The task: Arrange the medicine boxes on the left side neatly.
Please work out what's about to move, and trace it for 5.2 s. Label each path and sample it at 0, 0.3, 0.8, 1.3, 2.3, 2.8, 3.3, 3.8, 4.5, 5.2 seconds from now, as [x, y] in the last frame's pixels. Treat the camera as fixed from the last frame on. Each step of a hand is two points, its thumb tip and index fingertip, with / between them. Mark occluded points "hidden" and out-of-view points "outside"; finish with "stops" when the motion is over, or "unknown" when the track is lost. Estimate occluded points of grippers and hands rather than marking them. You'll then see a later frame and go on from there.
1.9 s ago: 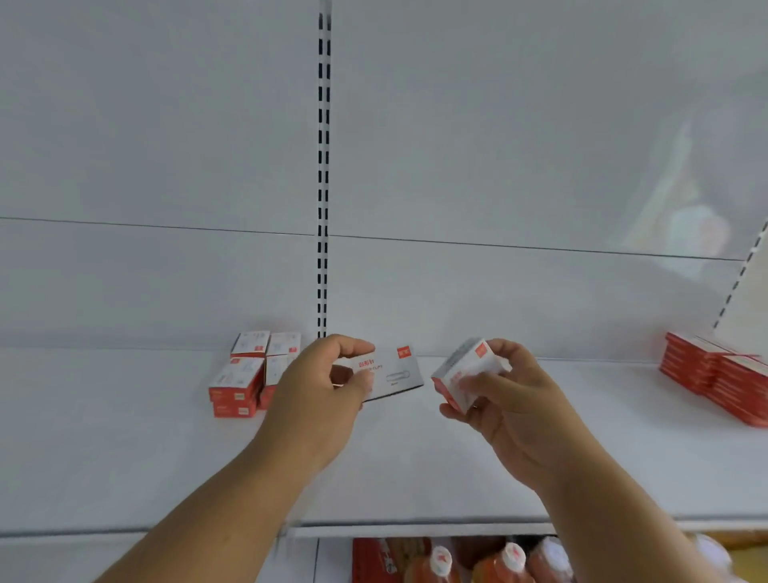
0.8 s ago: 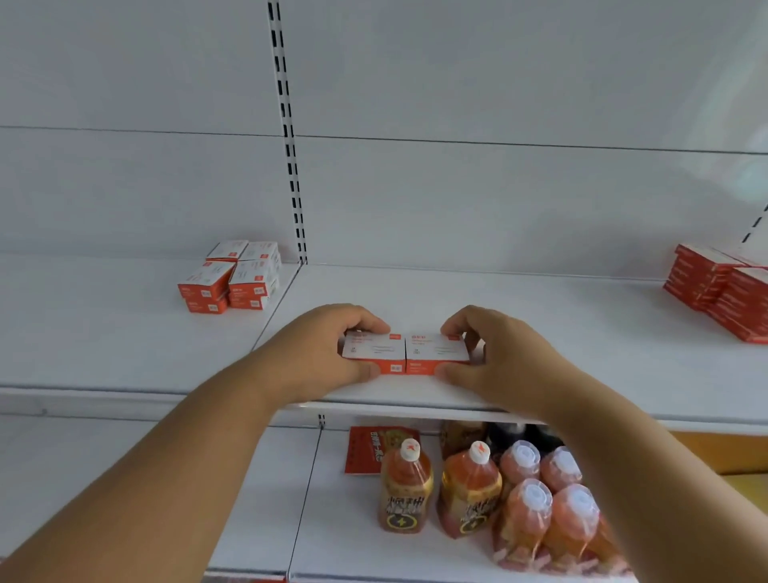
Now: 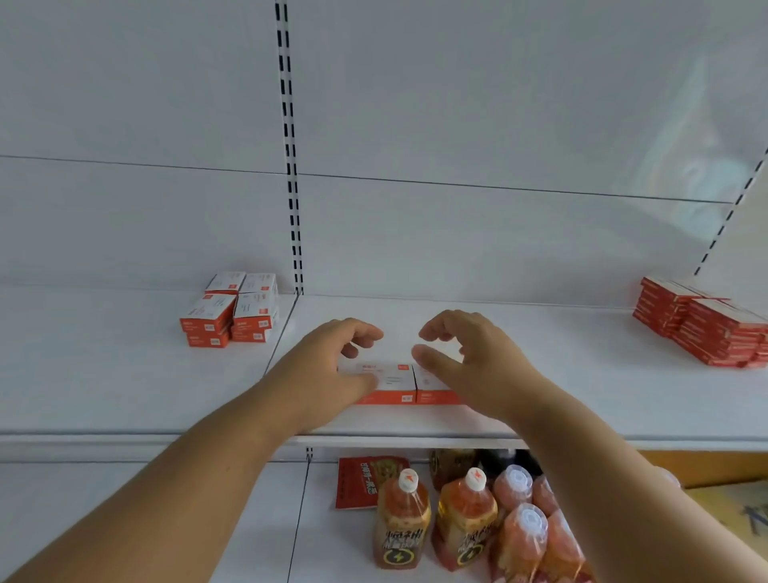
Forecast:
white and orange small box: [208, 313] [208, 313] [202, 305] [252, 284] [391, 352] [395, 352] [381, 351] stops
white and orange small box: [253, 309] [253, 309] [254, 302] [317, 296] [431, 350] stops
white and orange small box: [208, 338] [208, 338] [208, 338] [208, 338] [208, 338] [208, 338] [208, 338] [208, 338] [213, 319] [373, 308]
white and orange small box: [250, 334] [250, 334] [250, 334] [250, 334] [250, 334] [250, 334] [250, 334] [250, 334] [257, 323] [440, 295]
left hand: [378, 373]/[386, 329] [282, 343]/[292, 319] [217, 313]/[197, 306] [241, 298]/[243, 255] [401, 359]/[402, 328] [401, 359]/[404, 330] [375, 336]/[378, 298] [212, 306]/[207, 300] [210, 331]/[209, 287] [353, 291]/[364, 285]
right hand: [414, 345]/[417, 331] [304, 316]/[314, 304] [237, 313]/[265, 289] [331, 314]/[319, 284] [434, 362]/[433, 349] [431, 365]/[430, 351] [404, 328]/[404, 320] [241, 318]/[248, 303] [239, 338]/[270, 300] [448, 291]/[438, 283]

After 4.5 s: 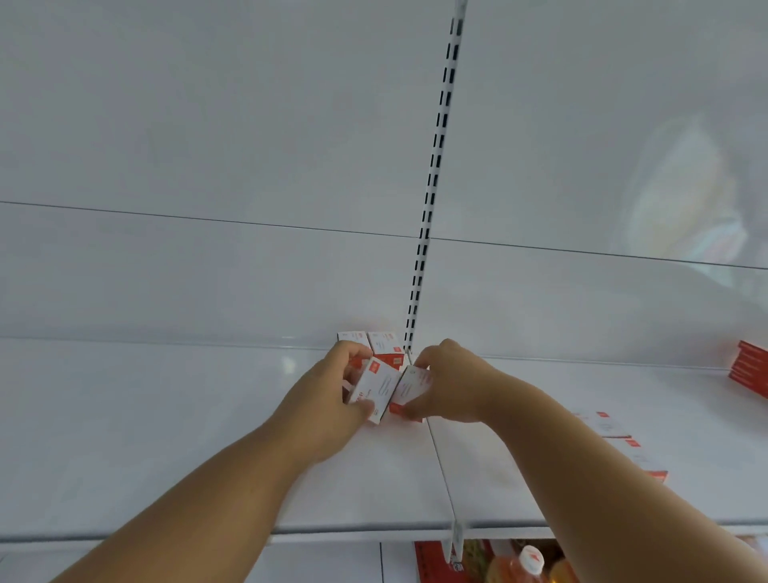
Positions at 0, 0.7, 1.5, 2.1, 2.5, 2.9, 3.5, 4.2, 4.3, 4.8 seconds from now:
white and orange small box: [374, 388] [527, 377] [514, 398] stops
white and orange small box: [410, 392] [586, 363] [559, 400] [565, 399] [569, 399] stops
white and orange small box: [353, 340] [353, 340] [353, 340] [353, 340] [353, 346] [355, 327] [484, 336] [513, 377] stops
white and orange small box: [386, 345] [386, 345] [386, 345] [386, 345] [383, 347] [399, 329] [534, 330] [540, 380] stops
left hand: [371, 402]/[371, 355] [509, 359]/[521, 353] [498, 379]/[509, 381] [437, 364]/[447, 363] [354, 343]/[334, 368] [349, 343]/[340, 316] [479, 338]/[468, 307] [512, 374]/[494, 392] [509, 371]/[493, 382] [473, 359]/[455, 348]
right hand: [399, 409]/[412, 366] [592, 358]/[583, 350] [568, 388]/[565, 401] [486, 355]/[478, 347] [386, 344]/[382, 346] [408, 338]/[412, 314] [545, 323]/[541, 314] [556, 370]/[542, 364] [554, 370]/[548, 372] [521, 350]/[519, 348]

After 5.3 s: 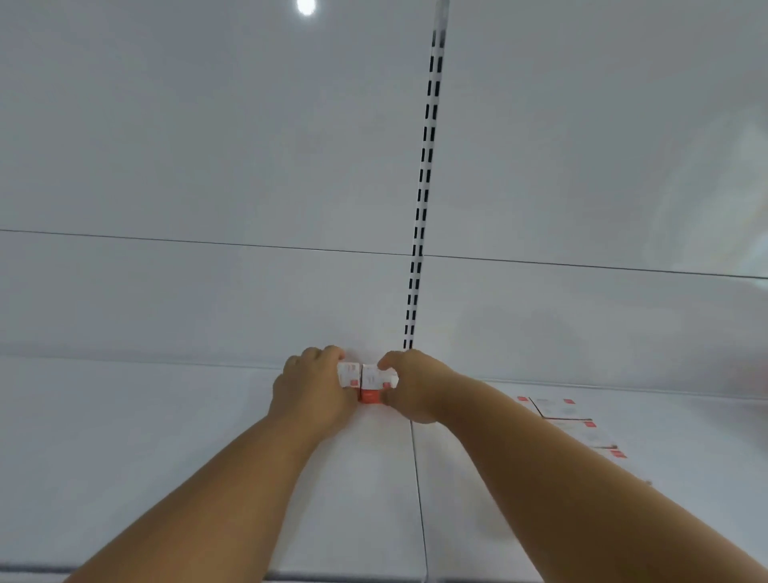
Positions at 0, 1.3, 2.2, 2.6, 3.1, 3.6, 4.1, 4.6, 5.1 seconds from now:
white and orange small box: [349, 375] [498, 344] [497, 370] [501, 370] [498, 379] [505, 386] [507, 387] [512, 388] [503, 388]
white and orange small box: [378, 381] [570, 341] [556, 360] [564, 363] [546, 374] [538, 388] [536, 389] [542, 390] [552, 391]
left hand: [350, 380]/[345, 352] [490, 345]/[479, 325] [476, 361]/[480, 355] [479, 358]/[485, 353] [479, 364]/[481, 359] [482, 373]/[479, 358] [495, 379]/[494, 372] [496, 377]/[495, 372] [579, 459]/[561, 448]
right hand: [378, 391]/[379, 362] [564, 358]/[558, 325] [564, 351]/[571, 350] [572, 353]/[572, 345] [543, 360]/[536, 350] [544, 372]/[527, 373] [545, 380]/[531, 375] [553, 377]/[534, 375] [623, 437]/[638, 448]

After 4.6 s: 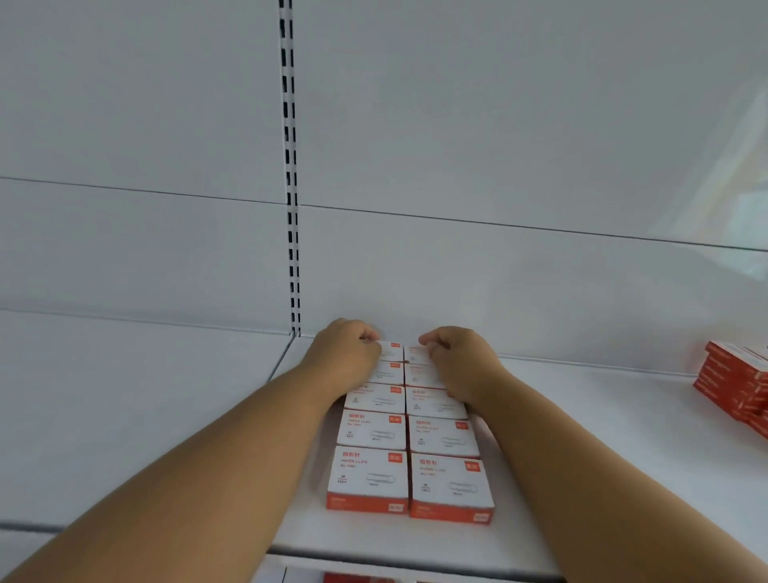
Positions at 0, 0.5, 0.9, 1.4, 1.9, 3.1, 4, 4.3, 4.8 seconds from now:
left hand: [374, 340]/[380, 335] [379, 424]/[370, 412] [382, 502]/[391, 446] [385, 501]/[392, 445] [351, 413]/[330, 443] [363, 379]/[336, 412] [366, 359]/[348, 383] [360, 329]/[340, 358] [368, 325]/[345, 336]
right hand: [434, 342]/[419, 339] [446, 403]/[464, 416] [423, 498]/[435, 462] [423, 494]/[432, 459] [455, 416]/[486, 465] [454, 388]/[473, 428] [446, 363]/[463, 397] [440, 344]/[454, 366] [439, 337]/[457, 349]

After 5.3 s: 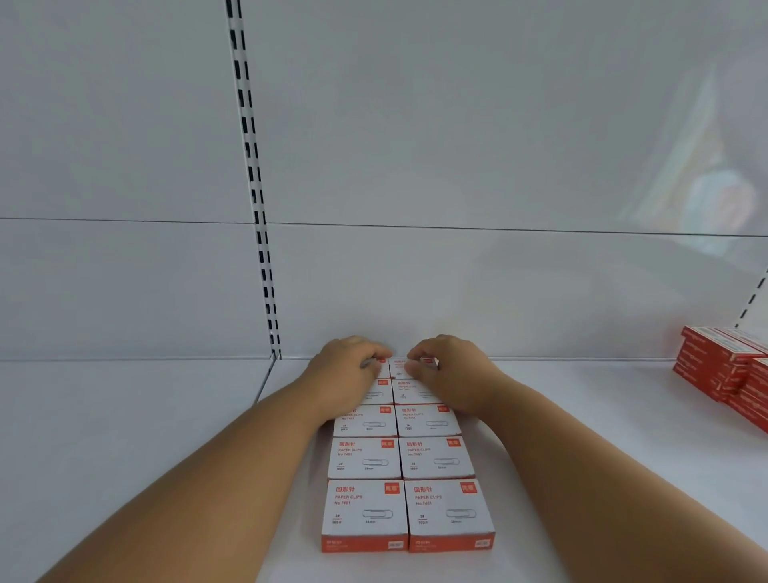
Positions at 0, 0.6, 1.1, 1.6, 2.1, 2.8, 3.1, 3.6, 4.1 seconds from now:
left hand: [379, 357]/[392, 350] [377, 354]/[391, 345] [348, 357]/[333, 387] [347, 361]/[336, 386] [350, 385]/[347, 400] [370, 537]/[378, 485] [365, 532]/[376, 486] [329, 450]/[300, 489] [334, 441]/[319, 482]
right hand: [407, 360]/[407, 357] [413, 356]/[411, 353] [433, 359]/[449, 389] [433, 360]/[447, 386] [435, 378]/[458, 409] [440, 549]/[435, 495] [437, 540]/[435, 495] [470, 441]/[501, 485] [463, 444]/[481, 474]

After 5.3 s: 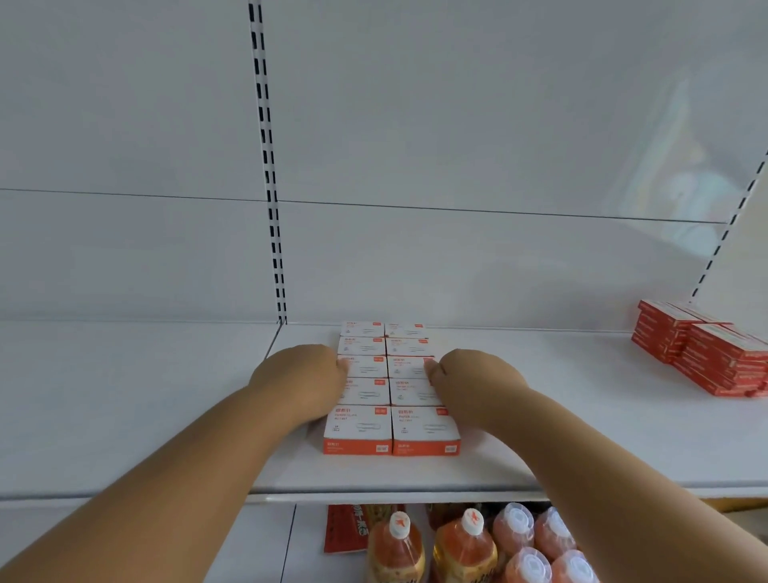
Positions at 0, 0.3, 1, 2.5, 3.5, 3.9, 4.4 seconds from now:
left hand: [343, 355]/[326, 385] [343, 350]/[330, 376] [346, 335]/[334, 358] [347, 312]/[331, 341] [351, 339]/[338, 353] [350, 339]/[340, 360] [346, 348]/[320, 383]
right hand: [430, 357]/[451, 390] [432, 350]/[454, 383] [428, 340]/[434, 349] [419, 320]/[433, 346] [424, 339]/[432, 355] [422, 339]/[443, 371] [428, 346]/[453, 380]

